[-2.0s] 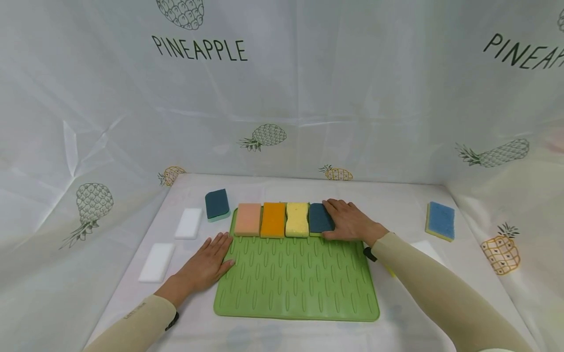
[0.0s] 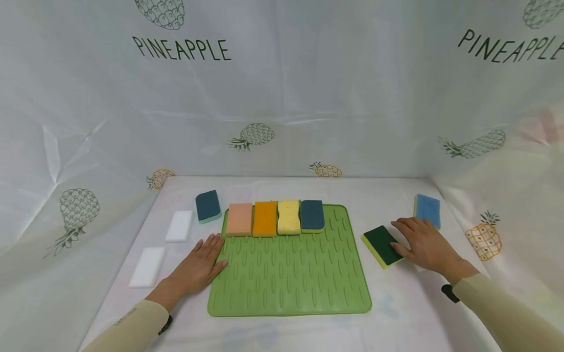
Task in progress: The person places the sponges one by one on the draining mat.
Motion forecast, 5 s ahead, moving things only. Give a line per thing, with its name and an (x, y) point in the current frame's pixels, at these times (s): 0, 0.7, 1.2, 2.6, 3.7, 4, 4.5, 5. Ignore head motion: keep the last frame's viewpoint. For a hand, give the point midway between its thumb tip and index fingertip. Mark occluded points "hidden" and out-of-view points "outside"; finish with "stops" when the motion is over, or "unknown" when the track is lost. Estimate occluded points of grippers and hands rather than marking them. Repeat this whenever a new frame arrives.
dark green and yellow sponge: (382, 245) (382, 245) (382, 245) (382, 245) (392, 252) (390, 243) (367, 222) (343, 215)
right hand: (398, 237) (393, 240) (402, 229) (396, 228) (399, 253) (398, 247) (373, 223) (347, 216)

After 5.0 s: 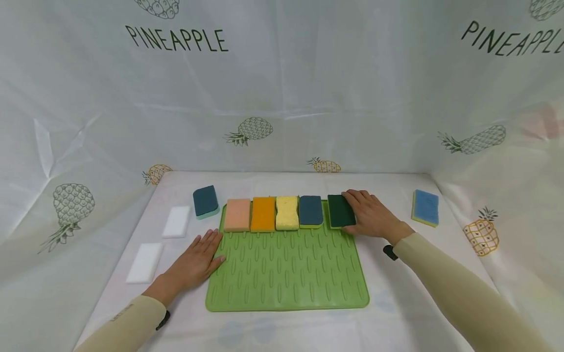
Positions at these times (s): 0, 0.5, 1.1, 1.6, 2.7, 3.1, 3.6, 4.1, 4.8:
right hand: (346, 213) (341, 212) (340, 211) (349, 210) (441, 243) (437, 248) (427, 245) (422, 247) (422, 252)

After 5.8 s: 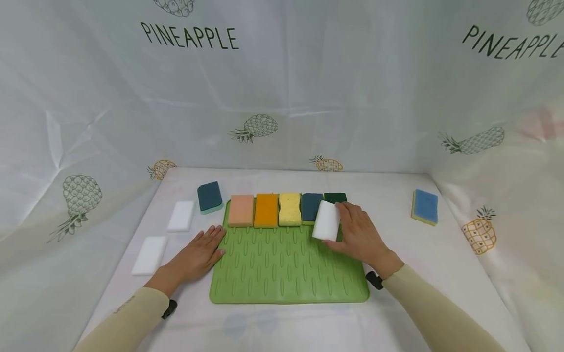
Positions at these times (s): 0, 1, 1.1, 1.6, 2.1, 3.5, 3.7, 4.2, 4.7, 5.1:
white sponge: (327, 221) (240, 255) (237, 258) stops
right hand: (334, 226) (242, 259) (239, 262) (236, 264) (236, 264) (298, 215) (337, 204) (425, 204) (440, 210) (441, 208)

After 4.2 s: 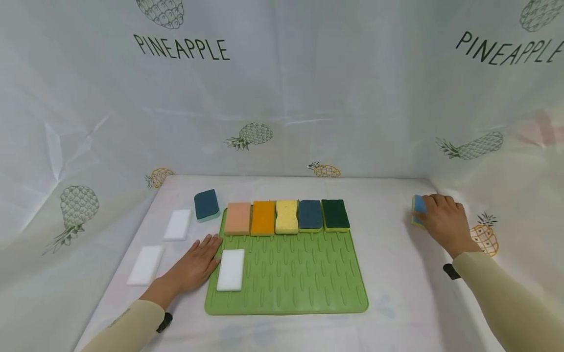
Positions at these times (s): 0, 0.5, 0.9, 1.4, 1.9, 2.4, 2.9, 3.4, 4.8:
light blue and yellow sponge: (420, 207) (426, 211) (427, 211) (428, 213) (425, 210) (412, 206) (387, 204) (347, 212) (263, 264)
right hand: (424, 210) (440, 216) (441, 214) (444, 219) (441, 216) (426, 211) (400, 208) (359, 216) (266, 267)

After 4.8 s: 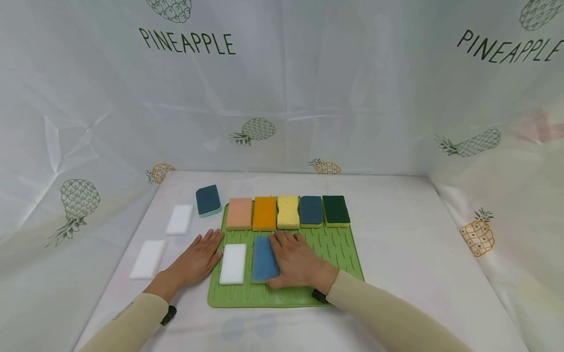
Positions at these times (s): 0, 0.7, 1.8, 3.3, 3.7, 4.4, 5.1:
left hand: (220, 247) (220, 246) (220, 246) (218, 248) (177, 247) (146, 257) (138, 266)
right hand: (268, 262) (264, 264) (274, 253) (357, 251) stops

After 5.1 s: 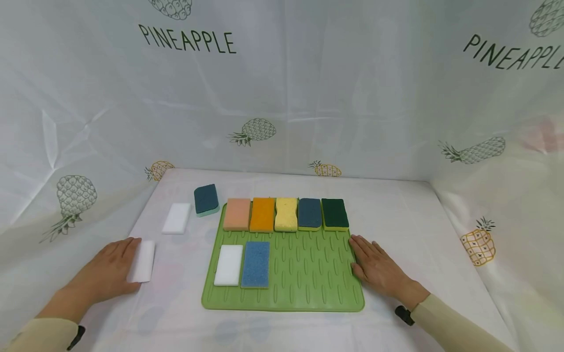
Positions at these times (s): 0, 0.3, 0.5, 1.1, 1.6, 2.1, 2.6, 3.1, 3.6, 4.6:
white sponge: (141, 261) (142, 250) (159, 239) (246, 232) (279, 246) (286, 259) stops
left hand: (134, 265) (137, 256) (153, 244) (245, 235) (279, 248) (287, 262) (288, 267) (288, 267) (288, 267) (249, 227)

